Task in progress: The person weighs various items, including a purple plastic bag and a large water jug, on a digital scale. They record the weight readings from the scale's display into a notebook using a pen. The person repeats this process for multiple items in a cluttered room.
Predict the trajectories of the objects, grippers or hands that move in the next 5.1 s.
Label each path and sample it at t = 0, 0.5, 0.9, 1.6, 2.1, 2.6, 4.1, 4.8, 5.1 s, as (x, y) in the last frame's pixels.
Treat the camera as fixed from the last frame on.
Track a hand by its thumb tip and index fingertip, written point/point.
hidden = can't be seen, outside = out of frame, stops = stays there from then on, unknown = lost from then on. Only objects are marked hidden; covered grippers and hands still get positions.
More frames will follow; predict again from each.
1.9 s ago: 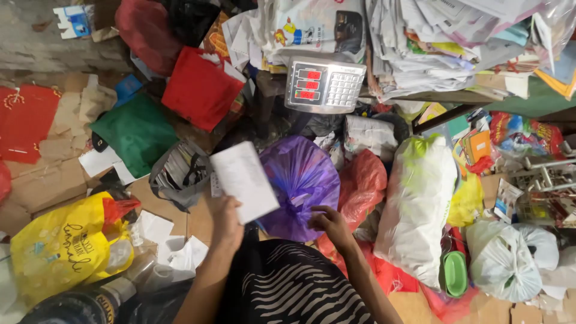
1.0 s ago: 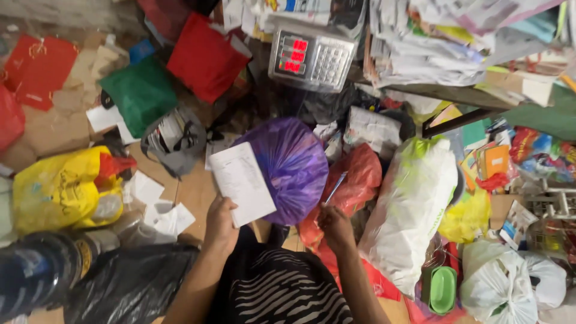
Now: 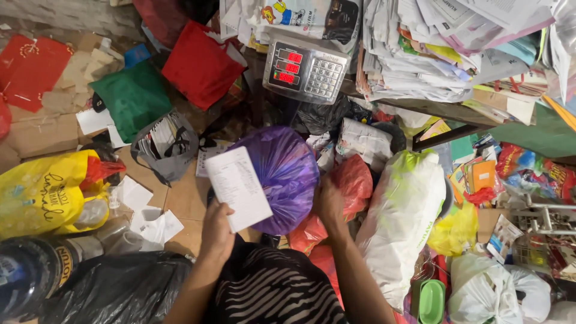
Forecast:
small white notebook: (239, 189) (184, 162) (174, 158) (182, 154) (192, 160) (184, 153) (185, 153) (191, 179) (197, 170)
blue pen: (318, 160) (325, 115) (323, 101) (271, 172) (320, 127) (321, 104) (314, 101) (317, 101) (303, 117)
left hand: (231, 210)/(234, 195) (179, 184)/(181, 163) (168, 180)/(171, 160) (177, 175)/(180, 156) (185, 181)/(189, 166) (174, 171)/(180, 159) (175, 171)/(182, 159) (188, 199)/(190, 184) (194, 191)/(196, 177)
right hand: (318, 185)/(322, 183) (324, 118)/(329, 117) (324, 107)/(328, 107) (276, 172)/(279, 170) (322, 130)/(324, 126) (322, 114)/(326, 108) (315, 109)/(319, 104) (317, 106)/(318, 102) (303, 120)/(304, 115)

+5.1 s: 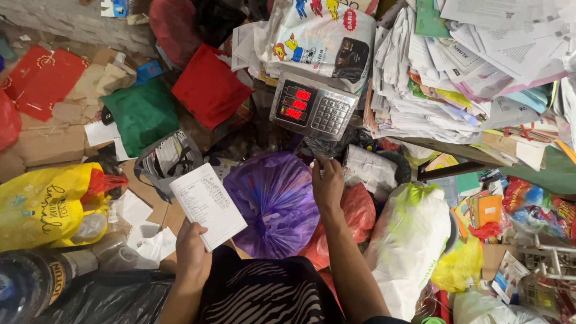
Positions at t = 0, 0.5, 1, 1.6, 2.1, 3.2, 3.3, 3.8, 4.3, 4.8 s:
small white notebook: (208, 206) (216, 202) (211, 203) (208, 204) (211, 208) (226, 196) (230, 192) (223, 188) (202, 161) (205, 150)
blue pen: (317, 159) (329, 150) (328, 148) (332, 147) (336, 142) (285, 196) (280, 207) (305, 176) (320, 139) (323, 142)
left hand: (203, 228)/(207, 214) (209, 223)/(214, 208) (204, 225)/(209, 212) (202, 226)/(206, 215) (205, 230)/(209, 215) (221, 218)/(225, 199) (224, 214)/(229, 194) (217, 210)/(221, 190) (192, 180)/(200, 162) (194, 169)/(202, 150)
right hand: (317, 162)/(319, 157) (330, 160)/(331, 150) (330, 154)/(331, 145) (332, 152)/(334, 144) (337, 153)/(339, 146) (295, 198)/(295, 201) (291, 202)/(294, 203) (297, 183)/(311, 161) (320, 155)/(324, 141) (323, 157)/(328, 146)

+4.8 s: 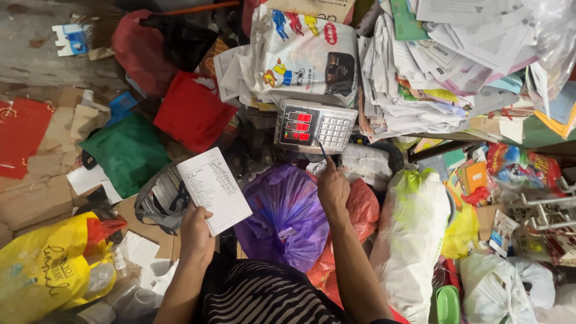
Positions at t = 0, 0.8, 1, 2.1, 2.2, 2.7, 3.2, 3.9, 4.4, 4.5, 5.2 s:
small white notebook: (214, 191) (226, 192) (230, 194) (211, 211) (212, 210) (208, 208) (209, 206) (209, 205) (209, 207) stops
blue pen: (324, 154) (286, 237) (289, 229) (320, 162) (320, 160) (323, 161) (327, 160) (328, 160) (328, 160) (326, 158) (320, 156)
left hand: (209, 213)/(211, 191) (220, 214)/(222, 201) (225, 217)/(229, 203) (210, 234)/(211, 212) (210, 234)/(210, 211) (205, 232)/(206, 209) (207, 231)/(207, 207) (207, 230)/(207, 209) (207, 232)/(208, 216) (205, 232)/(206, 217) (203, 235)/(203, 214)
right hand: (327, 169)/(329, 157) (289, 233)/(285, 229) (299, 217)/(299, 215) (319, 175)/(317, 163) (319, 175)/(318, 164) (322, 175)/(321, 165) (326, 174)/(326, 165) (327, 172)/(327, 163) (326, 171)/(326, 163) (327, 171)/(326, 162) (320, 170)/(318, 160)

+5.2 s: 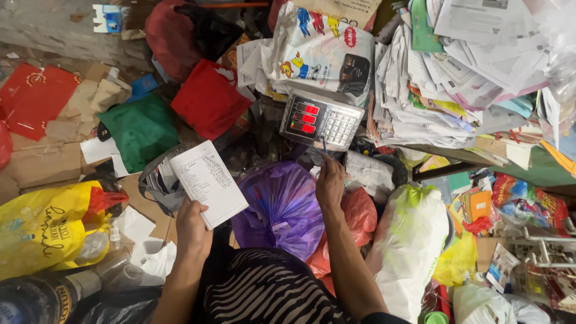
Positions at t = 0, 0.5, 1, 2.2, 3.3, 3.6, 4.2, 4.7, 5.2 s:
small white notebook: (209, 184) (208, 186) (211, 186) (241, 177) (285, 201) (299, 208) (242, 203) (341, 215) (381, 238)
blue pen: (325, 150) (330, 150) (326, 152) hidden (282, 244) (308, 252) (369, 248) (376, 295) outside
left hand: (203, 208)/(206, 189) (204, 208)/(206, 186) (206, 208)/(207, 186) (233, 197)/(240, 183) (266, 211)/(274, 201) (277, 222)/(286, 204) (231, 226)/(235, 204) (312, 243)/(319, 218) (342, 270)/(353, 235)
right hand: (323, 164)/(323, 155) (327, 163)/(327, 155) (326, 165)/(327, 157) (311, 209)/(306, 201) (270, 220)/(276, 214) (294, 231)/(298, 220) (360, 236)/(359, 228) (355, 266)/(357, 262) (360, 292)/(375, 292)

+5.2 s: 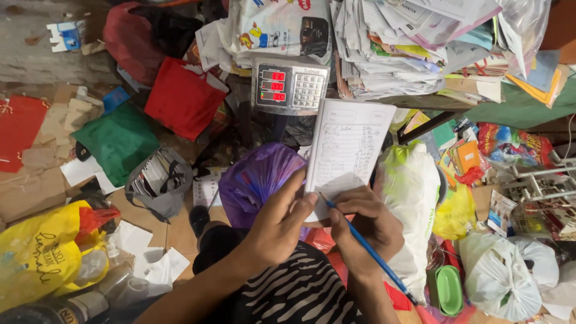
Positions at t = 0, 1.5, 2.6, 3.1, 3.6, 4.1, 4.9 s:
small white notebook: (347, 159) (331, 159) (329, 160) (327, 159) (327, 160) (325, 160) (306, 163)
blue pen: (369, 250) (357, 251) (355, 250) (356, 246) (355, 248) (355, 246) (364, 247)
left hand: (313, 197)/(322, 164) (305, 209)/(308, 169) (303, 205)/(307, 170) (300, 205)/(305, 169) (299, 205)/(304, 171) (297, 206)/(304, 173) (304, 204)/(295, 173)
right hand: (332, 210)/(345, 206) (313, 210)/(325, 204) (316, 206)/(327, 204) (316, 206)/(327, 203) (317, 205)/(328, 204) (317, 205)/(329, 202) (334, 205)/(339, 201)

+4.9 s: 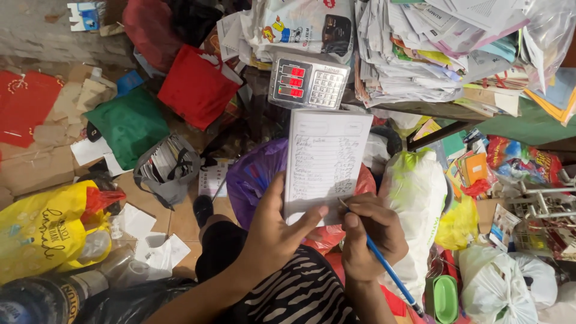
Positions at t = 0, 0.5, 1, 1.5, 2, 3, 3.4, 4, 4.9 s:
small white notebook: (326, 167) (314, 168) (302, 169) (312, 173) (311, 175) (314, 177) (314, 174) (307, 170) (276, 166)
blue pen: (381, 257) (375, 247) (363, 249) (370, 258) (369, 260) (376, 262) (374, 253) (372, 238) (332, 221)
left hand: (322, 209)/(313, 176) (310, 201)/(303, 173) (305, 200)/(298, 172) (314, 201)/(309, 173) (312, 204)/(308, 177) (316, 206)/(313, 181) (316, 202)/(310, 174) (308, 197)/(303, 171) (281, 193)/(270, 168)
right hand: (352, 212)/(357, 208) (338, 207)/(347, 202) (326, 211)/(335, 204) (332, 212)/(344, 209) (327, 213)/(340, 211) (336, 215)/(346, 212) (338, 209)/(347, 207) (357, 200)/(363, 193) (304, 192)/(307, 174)

